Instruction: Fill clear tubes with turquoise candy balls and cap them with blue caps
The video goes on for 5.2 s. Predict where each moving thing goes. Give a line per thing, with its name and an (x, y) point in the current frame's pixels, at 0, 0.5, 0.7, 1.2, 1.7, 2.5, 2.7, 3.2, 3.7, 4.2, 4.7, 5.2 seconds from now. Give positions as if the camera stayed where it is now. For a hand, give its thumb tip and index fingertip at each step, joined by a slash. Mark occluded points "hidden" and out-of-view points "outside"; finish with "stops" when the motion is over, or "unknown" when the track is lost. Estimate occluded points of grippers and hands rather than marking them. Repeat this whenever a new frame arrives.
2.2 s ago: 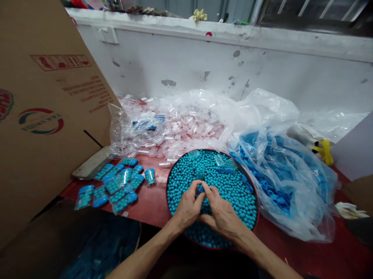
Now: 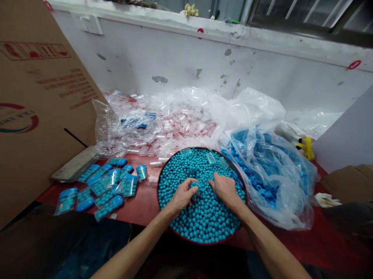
clear tube of turquoise candy: (194, 188) (196, 189) (198, 192) (199, 192) (199, 193) (200, 196) (200, 197) (199, 196) (203, 194) (181, 190) (138, 195) (138, 195)
blue plastic cap: hidden (199, 182) (203, 181) (201, 184) (201, 186) (201, 189) (201, 189) (200, 189) (203, 186) (183, 184) (142, 186) (142, 186)
clear tube of turquoise candy: hidden hidden hidden hidden hidden hidden hidden hidden hidden hidden (187, 169) (202, 182)
left hand: (199, 187)/(199, 183) (200, 191)/(200, 188) (200, 191)/(200, 185) (202, 193)/(202, 179) (202, 193)/(204, 181) (204, 198)/(205, 183) (203, 198)/(205, 187) (204, 194)/(203, 186) (207, 189)/(208, 180) (182, 186)/(183, 179) (188, 172)/(187, 162) (207, 182)/(205, 180)
right hand: (212, 180)/(216, 179) (202, 186)/(196, 177) (206, 186)/(200, 177) (207, 187)/(202, 181) (210, 191)/(204, 189) (209, 190)/(208, 196) (207, 193)/(206, 199) (211, 184)/(211, 174) (199, 207)/(203, 179) (192, 211)/(193, 183) (195, 171)/(193, 168) (234, 176)/(230, 172)

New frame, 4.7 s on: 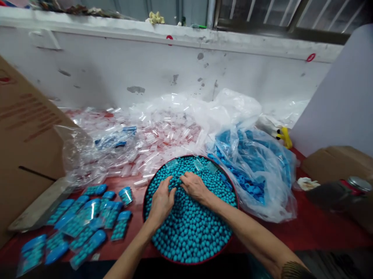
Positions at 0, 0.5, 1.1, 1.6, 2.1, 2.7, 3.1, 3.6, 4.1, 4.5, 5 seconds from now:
clear tube of turquoise candy: (173, 184) (190, 195) (191, 200) (191, 200) (192, 202) (192, 205) (192, 200) (193, 207) hidden hidden hidden
left hand: (174, 188)/(173, 177) (195, 194)/(194, 192) (195, 198)/(195, 192) (195, 200)/(194, 187) (196, 201)/(195, 189) (195, 200)/(194, 193) (195, 197)/(194, 184) (198, 201)/(198, 194) (106, 207)/(102, 196) (133, 198)/(136, 186) (141, 169)/(138, 167)
right hand: (182, 184)/(180, 181) (222, 181)/(218, 177) (199, 192)/(193, 188) (199, 192)/(197, 196) (201, 199)/(196, 200) (203, 195)/(199, 186) (189, 219)/(192, 186) (189, 218)/(191, 191) (193, 210)/(189, 190) (193, 211)/(188, 196) (200, 180)/(198, 174)

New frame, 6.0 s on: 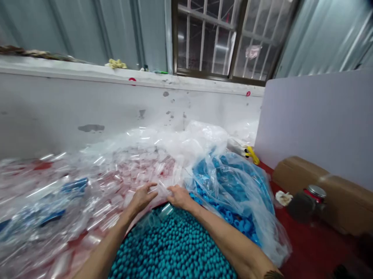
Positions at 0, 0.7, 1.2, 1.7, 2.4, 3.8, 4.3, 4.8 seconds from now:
left hand: (157, 192)/(157, 186) (158, 198)/(156, 192) (171, 255)/(174, 239) (192, 275)/(184, 258) outside/(187, 268) outside outside/(186, 269) outside/(183, 273)
right hand: (167, 199)/(167, 190) (185, 226)/(180, 227) (194, 262)/(187, 267) (185, 247)/(181, 242) outside (200, 221)/(198, 223) outside (190, 278)/(183, 270)

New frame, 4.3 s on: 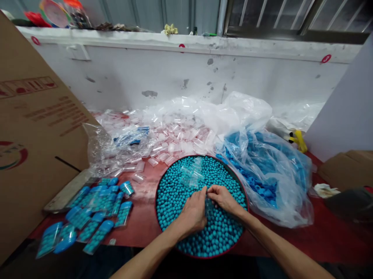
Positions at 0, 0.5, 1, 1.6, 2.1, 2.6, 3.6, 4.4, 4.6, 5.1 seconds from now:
bunch of clear plastic tubes: (208, 208) (206, 204) (204, 200) (200, 206) (202, 207) (202, 205) (204, 208) (207, 202) (208, 202) (207, 197)
left hand: (202, 217)/(207, 191) (199, 209)/(205, 193) (200, 207)/(201, 197) (203, 215)/(204, 198) (199, 218)/(203, 199) (201, 220)/(200, 186) (201, 221)/(203, 197) (203, 219)/(208, 189) (205, 218)/(207, 192) (205, 214)/(205, 188)
right hand: (207, 195)/(207, 196) (210, 194)/(206, 190) (208, 197)/(204, 197) (207, 186)/(205, 182) (211, 179)/(207, 177) (211, 196)/(207, 192) (207, 188)/(203, 186) (216, 195)/(212, 195) (216, 223)/(217, 227) (217, 196)/(210, 192)

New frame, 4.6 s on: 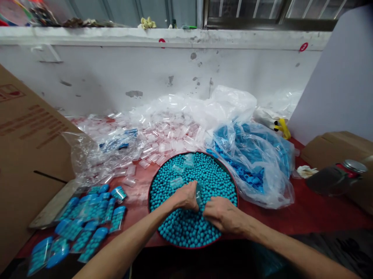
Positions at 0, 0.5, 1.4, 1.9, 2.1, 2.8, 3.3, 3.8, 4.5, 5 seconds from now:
bunch of clear plastic tubes: (199, 196) (198, 192) (193, 191) (186, 206) (188, 196) (191, 193) (194, 187) (192, 189) (193, 189) (189, 190)
left hand: (197, 211)/(199, 187) (198, 208)/(196, 184) (191, 204)/(191, 180) (184, 219)/(183, 194) (187, 208)/(183, 186) (195, 204)/(183, 182) (201, 196)/(187, 176) (202, 195)/(193, 175) (202, 198)/(189, 175) (191, 199)/(185, 179)
right hand: (207, 215)/(209, 219) (207, 189)/(201, 186) (211, 231)/(200, 209) (202, 225)/(198, 220) (198, 209)/(196, 205) (202, 160)/(199, 162) (204, 159)/(195, 164) (195, 172)/(191, 169) (193, 171)/(191, 172) (222, 173)/(219, 174)

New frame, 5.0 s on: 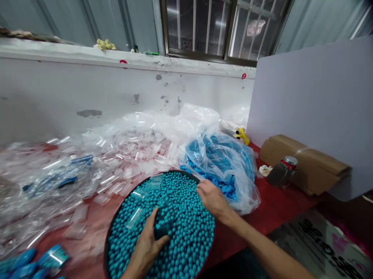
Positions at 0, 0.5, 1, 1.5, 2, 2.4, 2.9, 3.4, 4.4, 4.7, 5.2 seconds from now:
bunch of clear plastic tubes: (163, 222) (164, 225) (161, 229) (162, 232) hidden hidden hidden hidden hidden hidden hidden
handful of blue plastic caps: hidden hidden (183, 191) (173, 197) stops
clear tube of turquoise candy: hidden hidden hidden hidden (160, 235) (161, 239) (164, 239) (165, 240) (164, 246) stops
blue plastic cap: hidden hidden hidden hidden (185, 202) (183, 198) (180, 220) (168, 228) (165, 234) stops
left hand: (165, 233)/(157, 208) (163, 234)/(160, 225) (165, 237)/(162, 236) (165, 239)/(164, 235) (165, 237)/(166, 227) (166, 236)/(167, 230) (168, 238)/(170, 234) (170, 243)/(167, 219) (166, 239)/(171, 225) (167, 238)/(169, 228) (164, 236)/(166, 227)

